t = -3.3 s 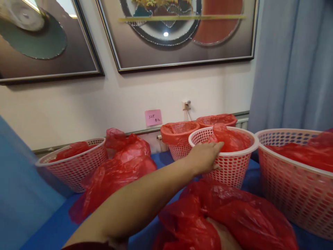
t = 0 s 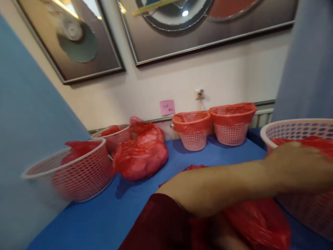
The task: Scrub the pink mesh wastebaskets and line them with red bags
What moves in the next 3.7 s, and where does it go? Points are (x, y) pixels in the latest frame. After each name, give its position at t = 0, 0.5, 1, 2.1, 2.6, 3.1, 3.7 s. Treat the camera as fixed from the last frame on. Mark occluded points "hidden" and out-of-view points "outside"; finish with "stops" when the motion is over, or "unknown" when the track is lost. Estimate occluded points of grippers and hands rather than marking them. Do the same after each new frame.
pink mesh wastebasket with loose red bag: (304, 174) hidden hidden (58, 217) stops
bunch of red plastic bags: (212, 210) (214, 216) (211, 216) (218, 202) (217, 193) (216, 185) (216, 182)

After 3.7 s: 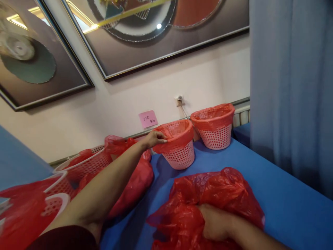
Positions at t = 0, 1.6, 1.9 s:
bunch of red plastic bags: (208, 207) hidden (225, 221)
red plastic bag liner: (173, 135) hidden (171, 201)

